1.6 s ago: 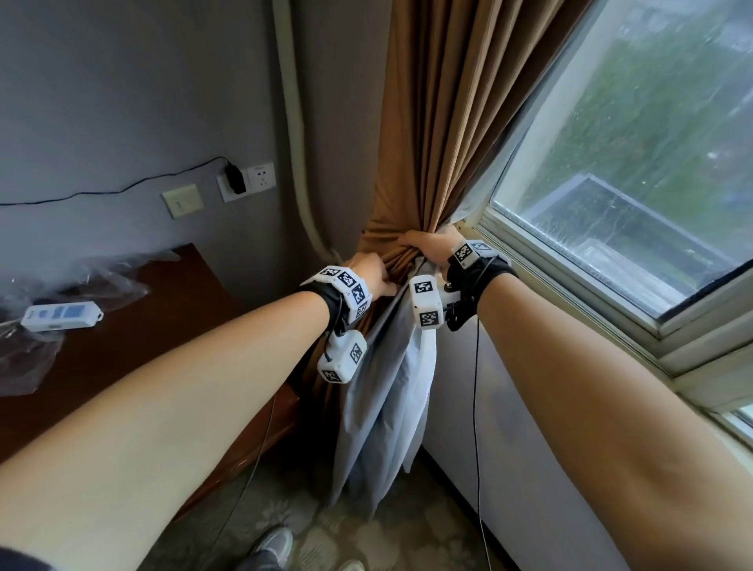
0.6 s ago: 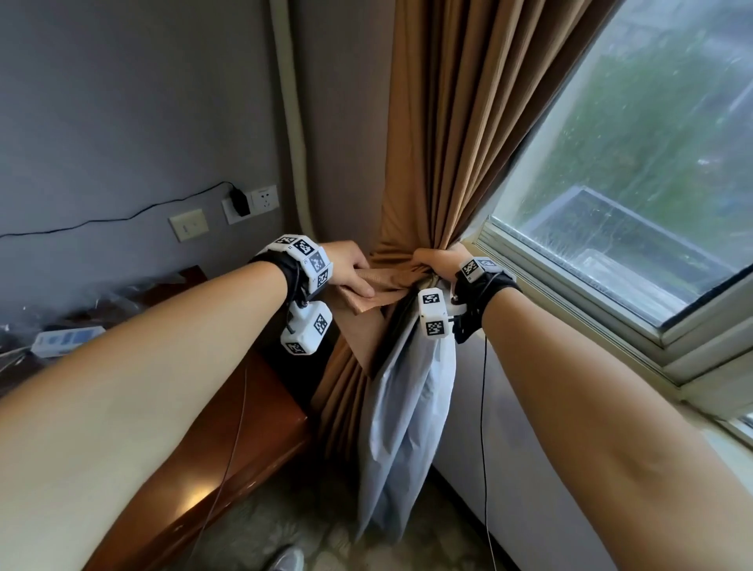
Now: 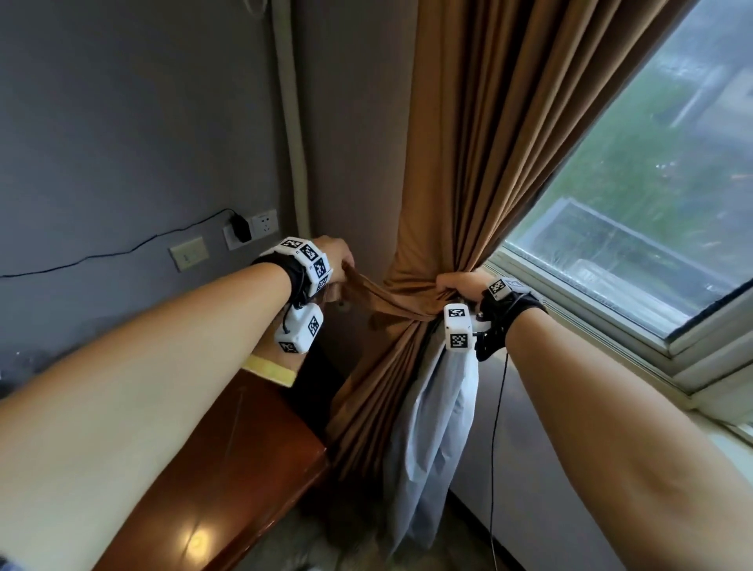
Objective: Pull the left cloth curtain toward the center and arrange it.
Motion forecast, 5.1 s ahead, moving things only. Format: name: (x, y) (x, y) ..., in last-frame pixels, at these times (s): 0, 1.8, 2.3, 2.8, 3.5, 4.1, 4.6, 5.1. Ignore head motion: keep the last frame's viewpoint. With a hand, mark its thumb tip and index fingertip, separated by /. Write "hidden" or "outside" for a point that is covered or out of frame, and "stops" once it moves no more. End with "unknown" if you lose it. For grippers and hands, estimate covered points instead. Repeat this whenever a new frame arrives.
brown curtain with gray lining: (453, 241) (448, 245) (454, 260) (446, 272) (455, 250) (449, 248) (434, 242) (460, 247)
brown fabric tieback: (359, 288) (420, 304) (438, 330) (471, 353) (489, 308) (448, 298) (436, 299) (465, 309)
left hand: (341, 281)/(344, 284) (434, 296)/(432, 259) (488, 300)/(423, 240) (469, 308)/(411, 246) (467, 279)/(419, 251) (468, 285)/(420, 253) (433, 315)/(442, 291) (466, 326)/(456, 324)
right hand: (433, 289)/(442, 292) (424, 281)/(434, 280) (435, 328)/(432, 306) (469, 347)/(452, 329) (495, 318)/(485, 322) (462, 299)/(462, 306) (445, 305)/(447, 306) (470, 310)/(480, 316)

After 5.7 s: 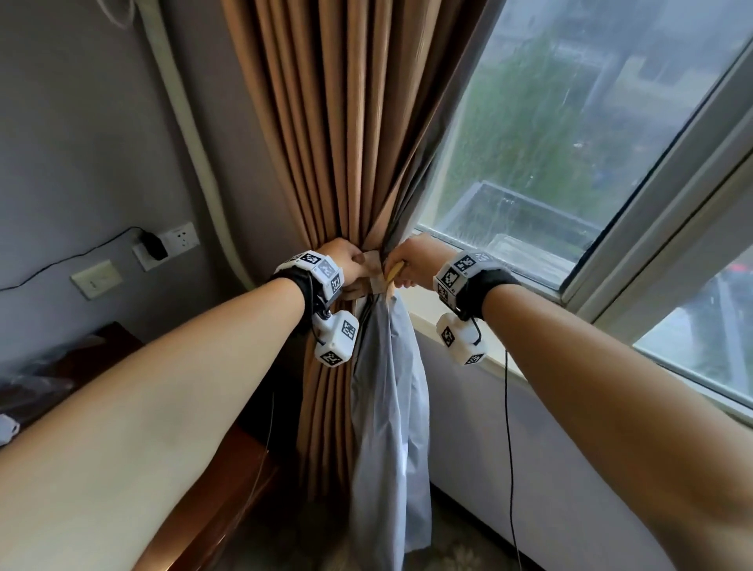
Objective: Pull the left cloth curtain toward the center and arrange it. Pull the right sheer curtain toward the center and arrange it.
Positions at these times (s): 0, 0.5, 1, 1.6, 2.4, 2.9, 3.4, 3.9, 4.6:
brown curtain with gray lining: (353, 218) (351, 215) (345, 216) (347, 219) (346, 220) (345, 211) (305, 210) (289, 199) hidden
brown fabric tieback: (374, 271) (372, 271) (367, 277) (370, 276) (368, 281) (347, 279) (347, 279) hidden hidden
left hand: (381, 267)/(356, 276) (375, 268)/(360, 275) (368, 282)/(363, 283) (381, 284)/(368, 285) (368, 286)/(355, 290) (339, 228)/(285, 197) (319, 235)/(297, 248) (443, 305)/(433, 323) unknown
right hand: (404, 272)/(394, 280) (388, 272)/(395, 277) (371, 261)/(381, 262) (376, 259)/(379, 254) (370, 271)/(380, 273) (368, 244)/(402, 214) (354, 237)/(364, 229) (488, 300)/(481, 299) unknown

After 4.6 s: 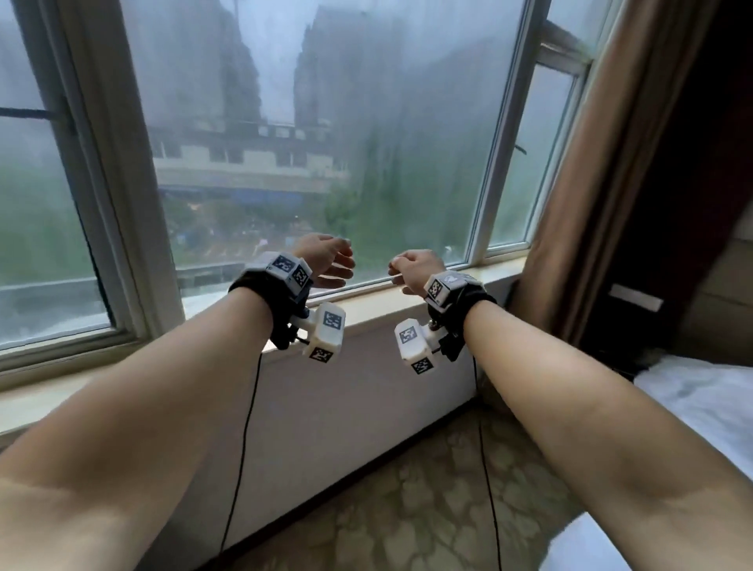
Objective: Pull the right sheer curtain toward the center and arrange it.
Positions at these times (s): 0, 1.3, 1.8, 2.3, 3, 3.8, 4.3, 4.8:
brown cloth curtain: (594, 188) (594, 188) (594, 188) (578, 229) (613, 224) (626, 239) (638, 242) (644, 248)
gray blackout curtain lining: hidden hidden hidden (559, 199) (569, 216) (571, 227) stops
left hand: (348, 244)/(350, 256) (541, 213)/(541, 216) (553, 216)/(544, 214) (564, 216)/(563, 215) (572, 220)/(560, 216) (559, 228)/(557, 227) (572, 229)/(566, 230) (574, 232)/(569, 230)
right hand: (392, 262)/(386, 272) (577, 226)/(571, 227) (577, 223)/(572, 223) (570, 213)/(571, 212) (603, 217)/(598, 220) (579, 237)/(581, 237) (583, 234)/(585, 238) (588, 236)/(592, 235)

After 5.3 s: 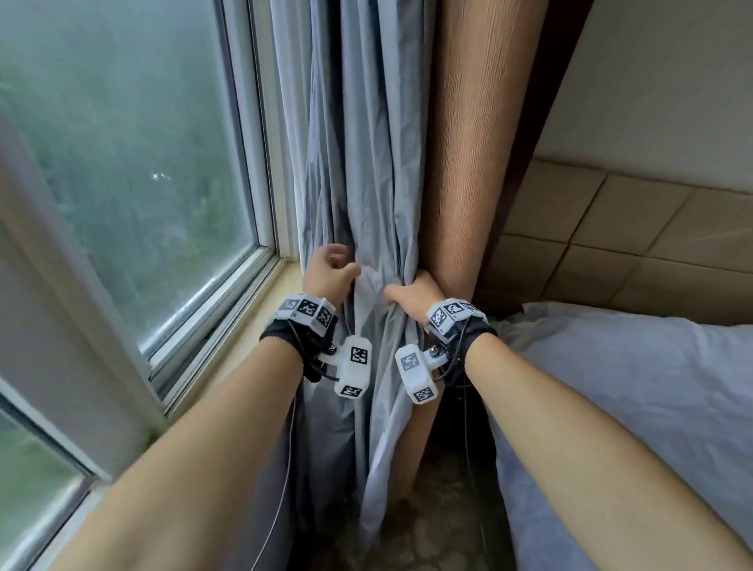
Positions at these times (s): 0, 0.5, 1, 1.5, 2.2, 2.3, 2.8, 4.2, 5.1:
brown cloth curtain: (456, 235) (469, 221) stops
gray blackout curtain lining: (371, 265) (404, 267) (423, 265) (410, 258) (399, 263) (397, 262) (395, 261) (389, 263) (397, 256)
left hand: (361, 267)/(353, 255) (390, 275)/(375, 265) (412, 262)/(408, 254) (409, 263)/(405, 273) (391, 268)/(379, 273) (389, 266)/(373, 277) (375, 266)/(383, 265) (347, 269)/(321, 258) (379, 272)/(391, 274)
right hand: (381, 291)/(385, 280) (416, 309)/(403, 305) (441, 302)/(434, 297) (419, 271)/(418, 267) (412, 294)/(403, 294) (405, 286)/(401, 284) (389, 293)/(388, 280) (405, 294)/(405, 288) (376, 285)/(383, 273)

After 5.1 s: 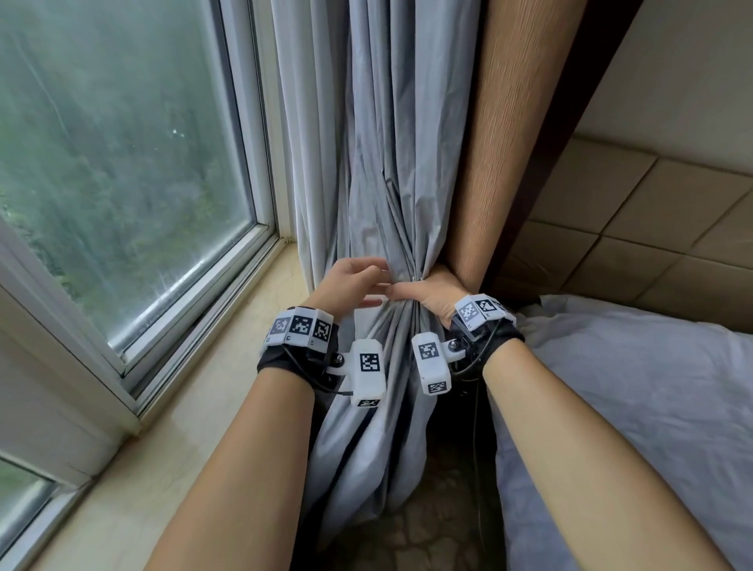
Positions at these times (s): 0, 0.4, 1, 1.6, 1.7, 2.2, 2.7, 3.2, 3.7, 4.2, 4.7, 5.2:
gray blackout curtain lining: (402, 259) (413, 258) (407, 252) (404, 259) (409, 259) (424, 257) (415, 256) (417, 259) (422, 254) (427, 255) (410, 249) (392, 235)
white sheer curtain: (318, 206) (318, 206) (318, 206) (318, 206) (318, 206) (318, 206) (318, 206) (318, 206) (318, 206) (318, 206) (315, 202) (293, 193)
left hand: (381, 275)/(394, 280) (386, 270)/(352, 245) (372, 273)/(374, 274) (390, 279)/(386, 286) (387, 273)/(395, 277) (400, 277)/(390, 263) (388, 271)/(372, 277) (379, 258)/(385, 258) (388, 268)/(379, 285) (376, 270)/(391, 271) (330, 226)/(301, 216) (325, 222)/(321, 227)
right hand: (376, 290)/(387, 274) (411, 296)/(406, 289) (413, 282)/(411, 277) (368, 303)/(378, 275) (379, 300)/(388, 278) (412, 312)/(411, 309) (397, 285)/(403, 276) (395, 297)/(402, 285) (406, 291)/(410, 280) (402, 295)/(407, 288) (388, 289)/(392, 284) (371, 266)/(379, 259)

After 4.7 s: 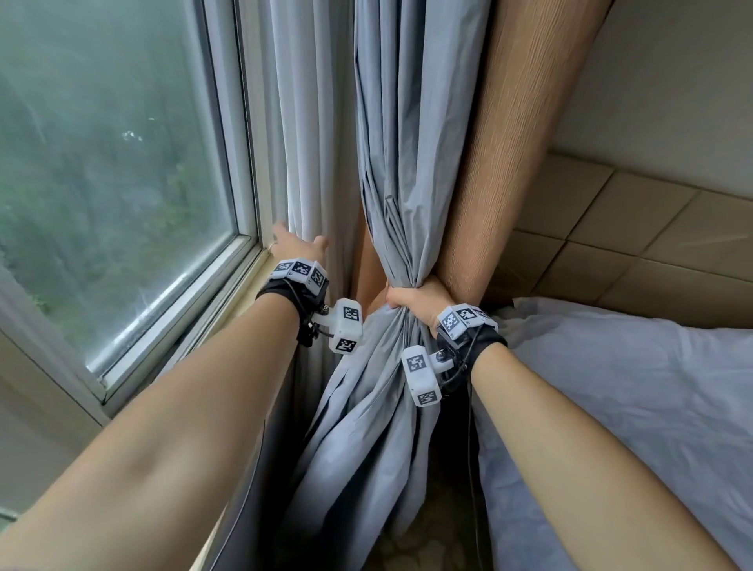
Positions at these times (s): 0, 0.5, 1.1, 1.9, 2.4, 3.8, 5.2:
gray blackout curtain lining: (407, 261) (387, 247) (379, 242) (421, 246) (398, 244) (393, 245) (426, 240)
white sheer curtain: (318, 218) (299, 210) (294, 215) (352, 220) (335, 209) (325, 210) (359, 220)
left hand: (325, 238)/(292, 229) (319, 235)/(316, 240) (327, 261)/(335, 264) (355, 249)/(323, 231) (368, 258)/(364, 266) (356, 258)/(365, 266) (367, 264)/(360, 269)
right hand: (387, 300)/(390, 295) (367, 278)/(374, 271) (348, 273)/(362, 267) (390, 280)/(394, 280) (363, 279)/(372, 265) (351, 281)/(361, 270) (393, 273)/(400, 270)

